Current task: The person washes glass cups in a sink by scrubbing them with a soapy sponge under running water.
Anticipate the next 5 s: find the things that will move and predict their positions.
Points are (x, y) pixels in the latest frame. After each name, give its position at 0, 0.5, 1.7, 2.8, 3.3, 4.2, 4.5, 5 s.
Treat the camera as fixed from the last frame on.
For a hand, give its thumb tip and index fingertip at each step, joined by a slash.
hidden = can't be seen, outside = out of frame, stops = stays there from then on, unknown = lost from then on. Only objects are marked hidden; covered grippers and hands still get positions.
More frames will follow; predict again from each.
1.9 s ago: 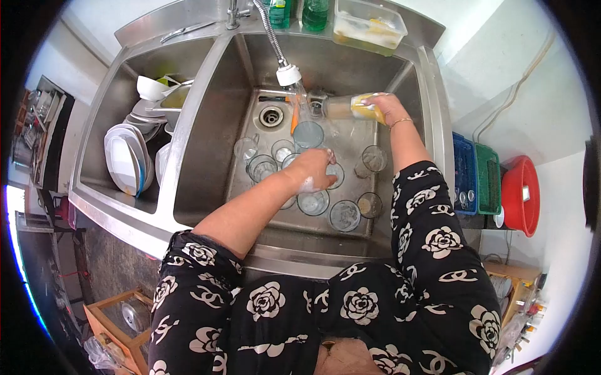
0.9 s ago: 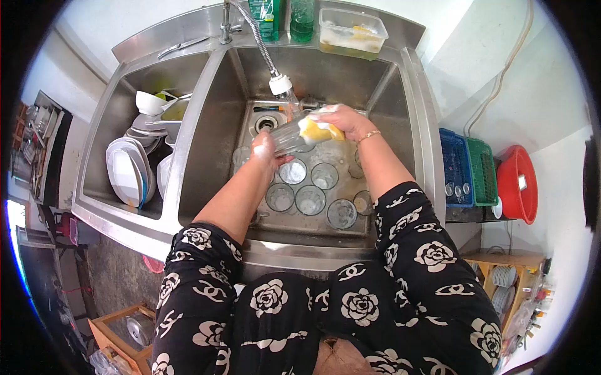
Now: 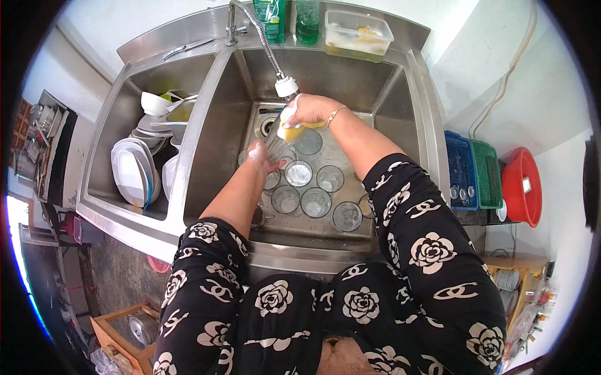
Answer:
yellow sponge: (292, 130) (295, 129) (290, 140) (300, 154) (297, 149) (292, 149) (304, 163) (295, 166)
tall clear drinking glass: (278, 141) (280, 140) (290, 140) (303, 158) (300, 152) (287, 139) (298, 140) (297, 139)
left hand: (261, 141)/(268, 140) (263, 136)/(268, 137) (284, 119)/(290, 122) (295, 133)/(289, 135) (297, 127)/(301, 132) (282, 119)/(285, 120) (286, 117)/(292, 119) (287, 121)/(295, 123)
right hand: (285, 129)/(291, 118) (289, 130)/(295, 114) (283, 144)/(277, 143) (291, 157)/(287, 148) (290, 160)/(286, 155) (295, 150)/(293, 147) (299, 173)/(302, 157) (287, 155)/(287, 141)

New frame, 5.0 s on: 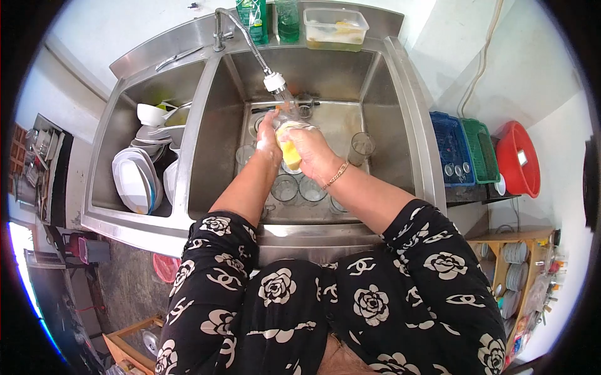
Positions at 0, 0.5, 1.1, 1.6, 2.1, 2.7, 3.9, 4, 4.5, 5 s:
yellow sponge: (289, 150) (323, 127) (305, 138) (336, 104) (329, 98) (327, 125) (302, 177) (317, 180) (337, 101) (320, 118)
tall clear drinking glass: (289, 128) (303, 147) (307, 118) (318, 132) (327, 152) (299, 131) (302, 147) (309, 152) (335, 102) (324, 126)
left hand: (277, 113)/(286, 115) (301, 122)/(310, 134) (306, 117)/(325, 124) (313, 119)/(330, 125) (327, 132)/(337, 134) (301, 112)/(308, 115) (286, 117)/(292, 119) stops
right hand: (281, 140)/(279, 129) (324, 139)/(314, 129) (303, 127)/(312, 113) (320, 100)/(319, 89) (317, 105)/(318, 95) (310, 140)/(315, 118) (305, 169)/(301, 159) (315, 173)/(309, 165) (338, 105)/(342, 102) (326, 121)/(327, 119)

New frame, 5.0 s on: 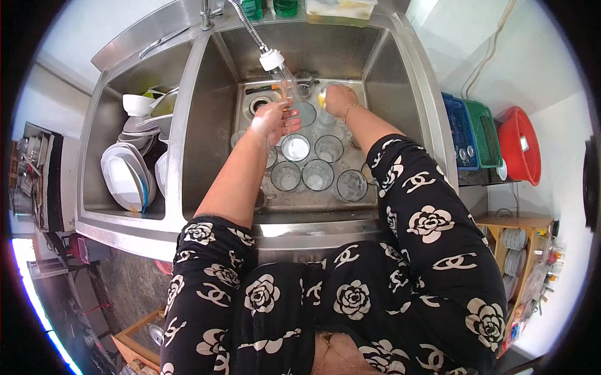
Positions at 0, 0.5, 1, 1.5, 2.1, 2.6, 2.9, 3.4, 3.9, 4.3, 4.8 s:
yellow sponge: (323, 98) (364, 137) (365, 176) (369, 178) (358, 132) (384, 114) (385, 128) (347, 133) (294, 100) (288, 94) (293, 94)
tall clear drinking glass: (356, 141) (356, 141) (356, 141) (356, 141) (357, 139) (360, 124) (327, 128) (298, 128) (265, 113) (267, 106) (266, 106)
left hand: (290, 100)/(293, 104) (286, 99)/(290, 103) (293, 99)/(295, 105) (290, 97)/(290, 100) (286, 98)/(288, 101) (292, 99)/(292, 103) (319, 98)/(322, 112) (287, 100)/(288, 106) (251, 112)/(254, 110) (258, 103)/(264, 104) (252, 107)/(260, 106)
right hand: (330, 102)/(331, 100) (368, 141)/(369, 135) (372, 179)/(373, 175) (372, 184)/(374, 176) (362, 137)/(366, 132) (376, 110)/(381, 106) (369, 110)/(366, 112) (330, 113)/(327, 116) (275, 109)/(280, 102) (279, 102)/(286, 90) (276, 101)/(286, 91)

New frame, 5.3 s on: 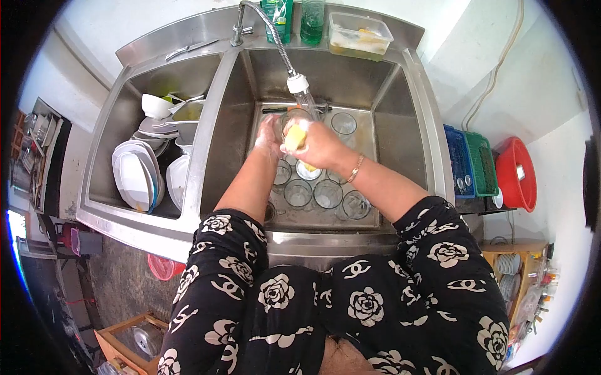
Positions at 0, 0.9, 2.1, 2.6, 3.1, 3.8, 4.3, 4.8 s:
yellow sponge: (297, 140) (296, 135) (288, 134) (286, 131) (296, 145) (292, 140) stops
tall clear drinking glass: (295, 126) (286, 129) (292, 136) (290, 133) (300, 150) (296, 143) stops
left hand: (274, 113)/(285, 112) (270, 114)/(283, 114) (287, 116)/(291, 119) (284, 116)/(287, 116) (286, 116)/(286, 120) (283, 114)/(287, 116) (275, 114)/(277, 118) (288, 116)/(289, 117)
right hand: (293, 141)/(296, 128) (305, 139)/(306, 133) (284, 160)/(282, 144) (283, 165)/(276, 140) (297, 167)/(281, 144) (290, 158)/(282, 135) (302, 159)/(295, 145) (288, 157)/(286, 138)

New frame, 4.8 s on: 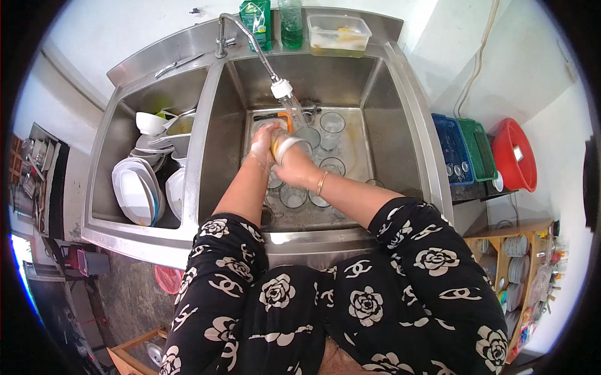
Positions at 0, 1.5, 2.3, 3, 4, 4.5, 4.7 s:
yellow sponge: (279, 143) (289, 150) (339, 158) (332, 137) (322, 129) (295, 149) (294, 143)
tall clear drinking glass: (285, 146) (295, 152) (323, 176) (322, 156) (325, 176) (282, 132) (274, 134)
left hand: (276, 120)/(277, 122) (286, 123)/(291, 123) (326, 138)/(340, 159) (314, 132)/(332, 139) (339, 154)/(338, 147) (281, 120)/(297, 121) (279, 120)/(292, 119)
right hand: (278, 160)/(275, 142) (293, 166)/(288, 148) (331, 152)/(327, 145) (321, 130)/(336, 122) (309, 128)/(326, 127) (287, 152)/(292, 129) (288, 145)/(293, 128)

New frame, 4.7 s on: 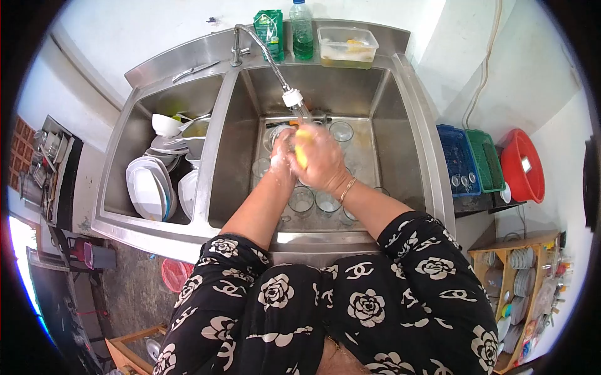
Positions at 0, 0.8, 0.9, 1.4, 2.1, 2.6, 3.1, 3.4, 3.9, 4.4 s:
yellow sponge: (301, 148) (354, 148) (352, 149) (303, 182) (301, 172) (355, 153) (325, 148) (306, 156) (334, 141) (328, 159)
tall clear drinking glass: (284, 140) (324, 164) (321, 160) (302, 158) (305, 154) (321, 160) (315, 152) (297, 137) (315, 149) (310, 139)
left hand: (289, 127)/(302, 126) (331, 146)/(339, 148) (324, 140)/(333, 144) (288, 131)/(290, 135) (294, 131)/(298, 135) (323, 127)/(338, 147) (313, 126)/(325, 133) (305, 132)/(314, 134) (316, 130)/(328, 139) (296, 124)/(304, 125)
right hand: (295, 150)/(301, 134) (329, 131)/(338, 135) (332, 129)/(339, 133) (305, 181)/(293, 158) (298, 173)/(295, 168) (335, 139)/(335, 136) (322, 121)/(322, 123) (301, 148)/(307, 136) (323, 117)/(333, 118) (315, 138)/(315, 137)

